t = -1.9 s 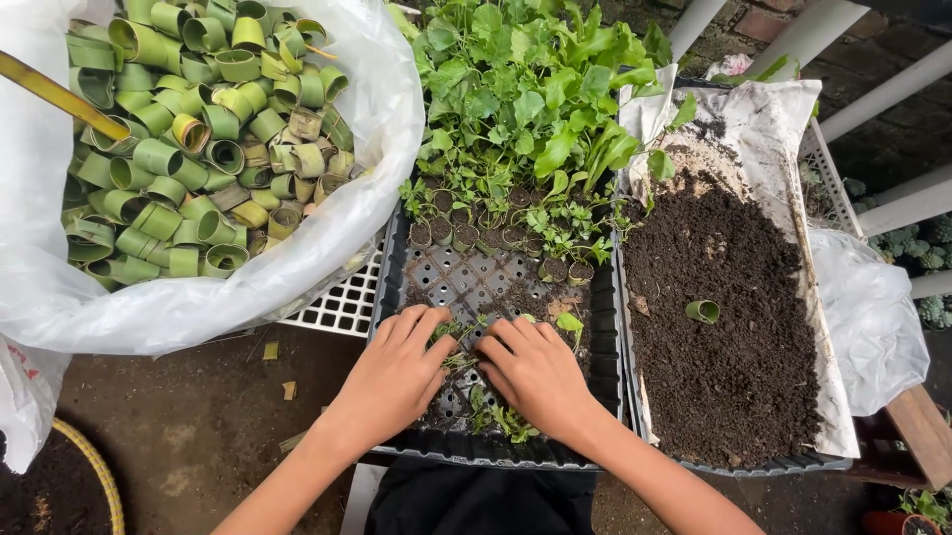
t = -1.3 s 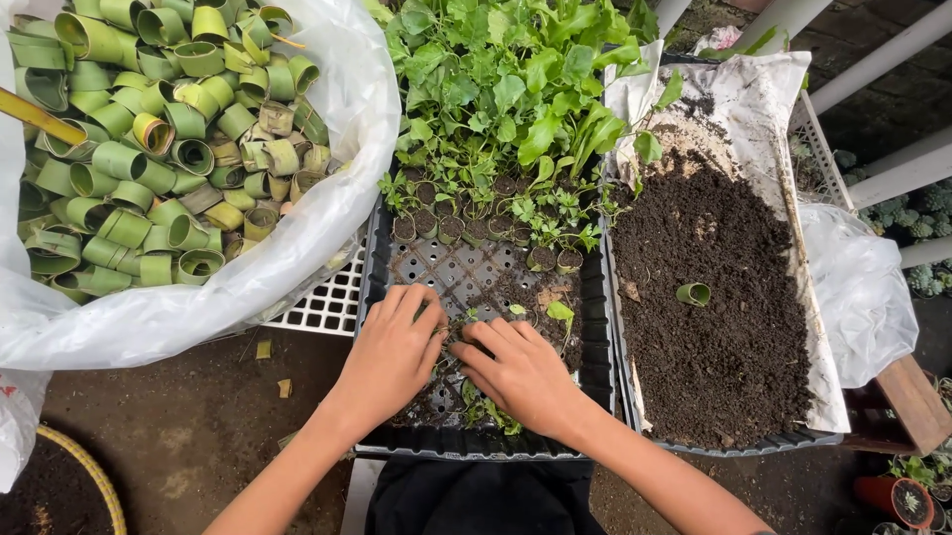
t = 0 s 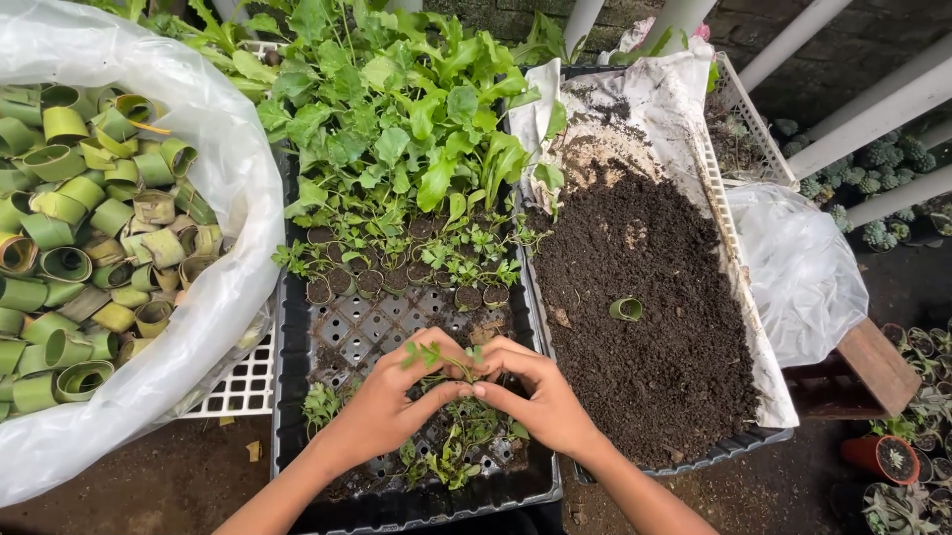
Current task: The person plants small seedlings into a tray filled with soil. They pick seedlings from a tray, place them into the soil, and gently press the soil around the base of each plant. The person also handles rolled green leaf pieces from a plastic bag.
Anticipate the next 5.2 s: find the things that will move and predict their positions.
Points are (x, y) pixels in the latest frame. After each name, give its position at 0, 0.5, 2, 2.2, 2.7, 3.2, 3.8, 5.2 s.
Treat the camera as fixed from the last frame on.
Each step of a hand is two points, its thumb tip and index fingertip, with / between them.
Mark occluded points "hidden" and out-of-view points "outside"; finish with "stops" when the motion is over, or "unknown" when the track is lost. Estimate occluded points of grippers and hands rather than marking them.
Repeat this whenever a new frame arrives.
small green seedling: (442, 361) (431, 332) (488, 308) (500, 306) (555, 313) (606, 302) (644, 273) (620, 267)
left hand: (466, 385)/(476, 371) (462, 355)/(473, 357) (521, 336)/(532, 340) (533, 337)/(540, 336) (586, 349)/(589, 347) (623, 339)/(622, 340) (657, 303)/(658, 304) (631, 295)/(636, 292)
right hand: (473, 387)/(468, 386) (471, 398)/(466, 370) (515, 358)/(515, 327) (531, 350)/(526, 335) (580, 358)/(581, 349) (615, 355)/(614, 344) (648, 352)/(673, 319) (652, 321)/(655, 294)

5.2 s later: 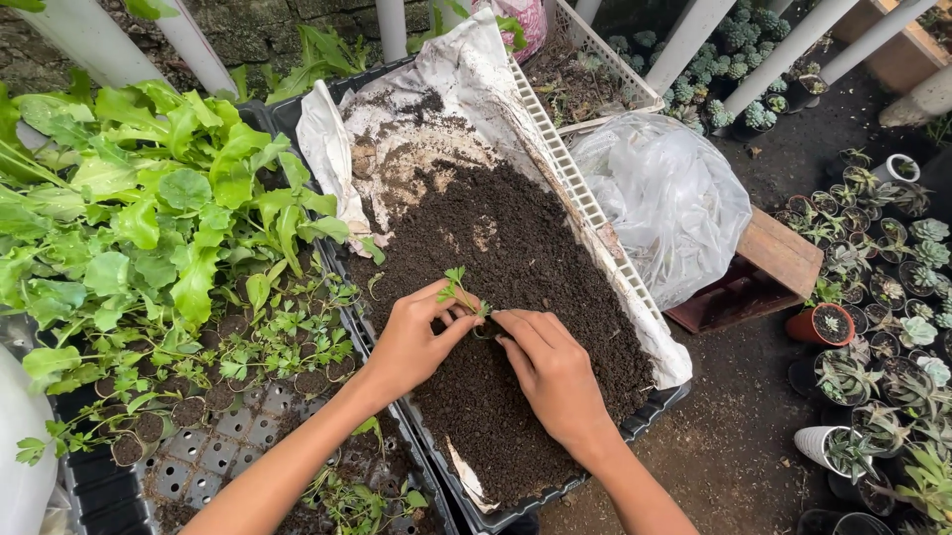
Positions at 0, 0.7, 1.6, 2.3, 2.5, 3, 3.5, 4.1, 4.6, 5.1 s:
right hand: (501, 342)/(493, 314) (500, 331)/(485, 297) (495, 353)/(492, 322) (518, 331)/(504, 320) (508, 325)/(493, 309) (500, 336)/(487, 304) (488, 362)/(485, 320) (488, 362)/(482, 323) (491, 362)/(486, 322) (508, 343)/(499, 322)

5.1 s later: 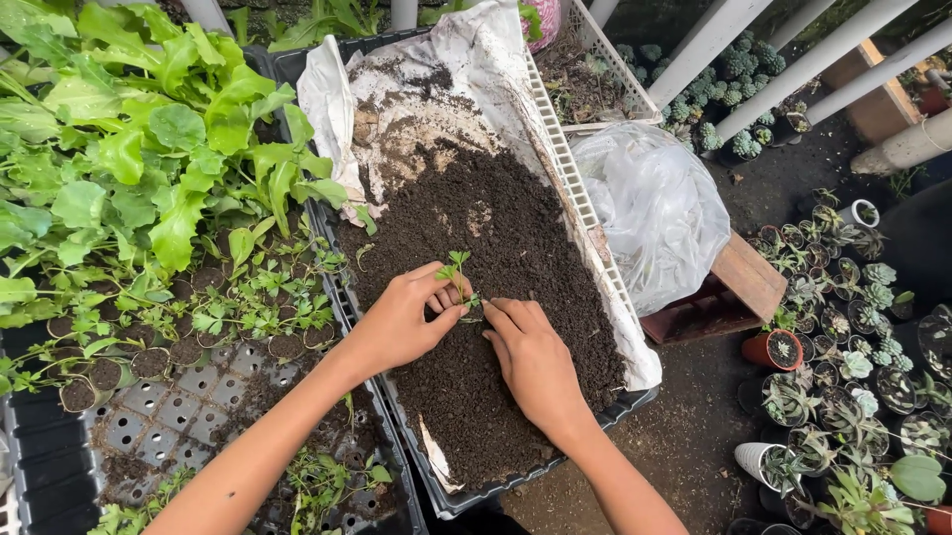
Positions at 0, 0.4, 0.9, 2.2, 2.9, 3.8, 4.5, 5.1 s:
right hand: (491, 331)/(484, 309) (502, 321)/(491, 311) (498, 316)/(478, 293) (509, 342)/(488, 300) (487, 351)/(476, 307) (467, 362)/(469, 307) (486, 339)/(483, 291) (492, 329)/(493, 312)

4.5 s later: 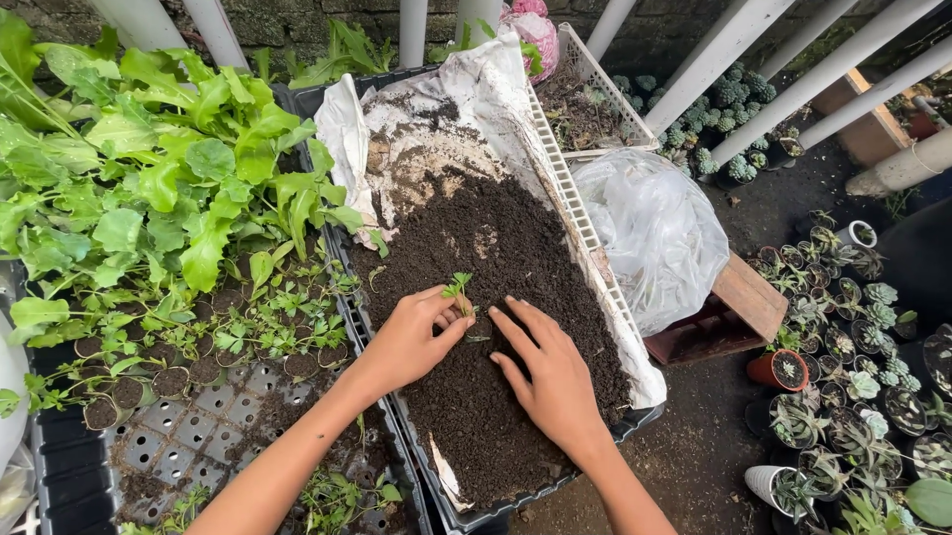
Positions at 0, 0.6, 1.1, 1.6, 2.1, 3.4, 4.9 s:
left hand: (471, 319)/(475, 322) (472, 320)/(473, 325) (470, 320)/(474, 325) (469, 320)/(473, 322) (469, 319)/(475, 321) (471, 321)/(474, 320) (465, 343)/(463, 329)
right hand: (494, 356)/(491, 310) (500, 347)/(501, 331) (501, 339)/(495, 309) (472, 373)/(475, 325) (474, 373)/(472, 330) (486, 366)/(484, 322) (489, 333)/(482, 321)

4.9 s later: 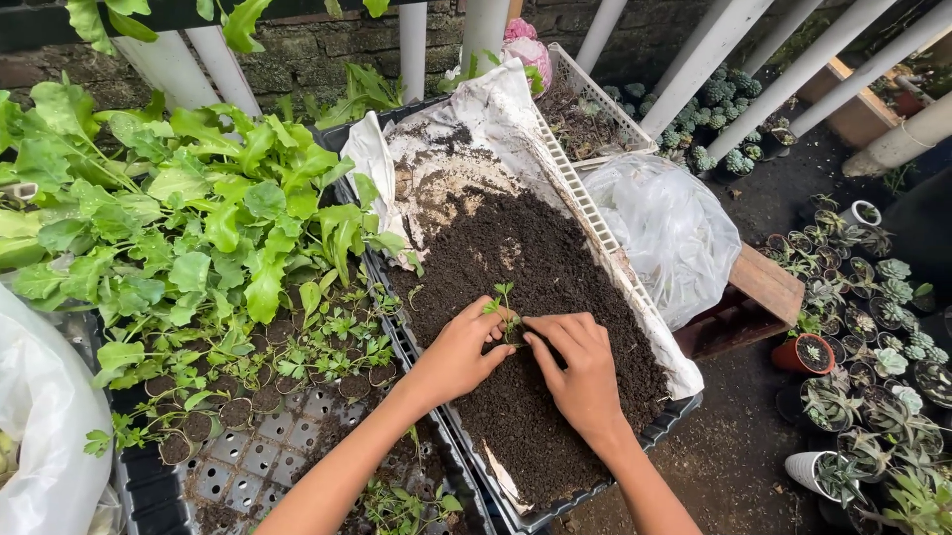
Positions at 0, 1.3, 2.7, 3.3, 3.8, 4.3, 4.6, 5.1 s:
small green seedling: (503, 303) (506, 305) (321, 387) (313, 370) (315, 362) stops
rolled green leaf pot: (515, 334) (514, 338) (332, 428) (321, 408) (323, 400) stops
left hand: (510, 346)/(505, 334) (496, 346)/(499, 323) (274, 463)/(293, 437) (294, 440)/(305, 409) (298, 437)/(308, 400) (301, 441)/(313, 403) (302, 441)/(310, 403) (288, 442)/(305, 412)
right hand: (530, 335)/(522, 325) (517, 352)/(517, 328) (322, 449)/(336, 413) (306, 423)/(325, 393) (327, 416)/(332, 388) (331, 409)/(333, 383) (328, 416)/(332, 386) (322, 440)/(325, 404)

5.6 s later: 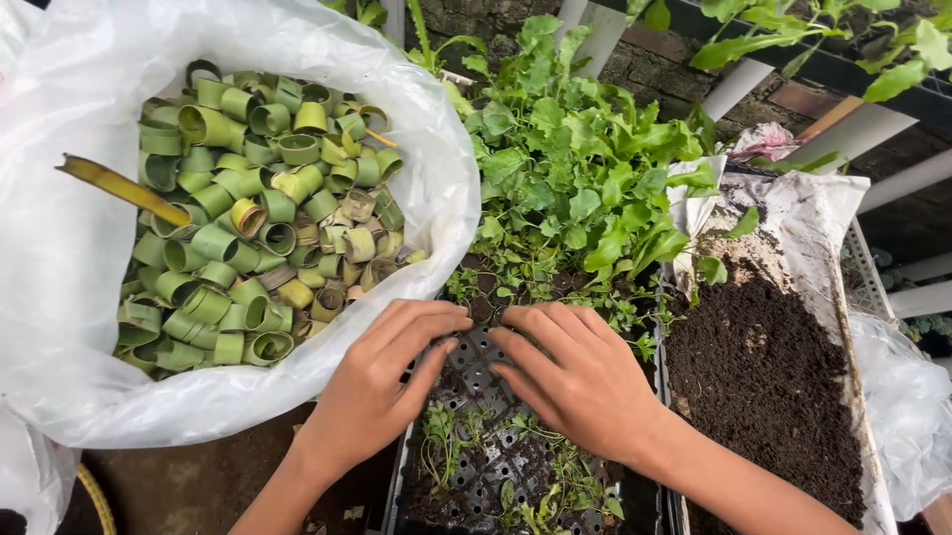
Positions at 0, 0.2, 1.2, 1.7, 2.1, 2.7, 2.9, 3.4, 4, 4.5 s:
rolled green leaf piece: hidden hidden (369, 339) (509, 359) (614, 396) (701, 432) (706, 430) (717, 415) (727, 411) (772, 455)
left hand: (449, 347)/(471, 327) (295, 307)/(298, 287) (338, 344)/(359, 342) (507, 372)/(500, 365) (613, 398)/(601, 401) (705, 436)/(682, 440) (705, 434)/(687, 435) (717, 420)/(697, 421) (719, 416)/(705, 417) (773, 468)/(759, 460)
right hand: (493, 369)/(496, 336) (378, 338)/(373, 310) (391, 345)/(378, 334) (526, 374)/(523, 361) (629, 412)/(633, 386) (717, 453)/(728, 424) (709, 447)/(730, 415) (731, 429)/(736, 406) (734, 421)/(740, 404) (786, 474)/(778, 466)

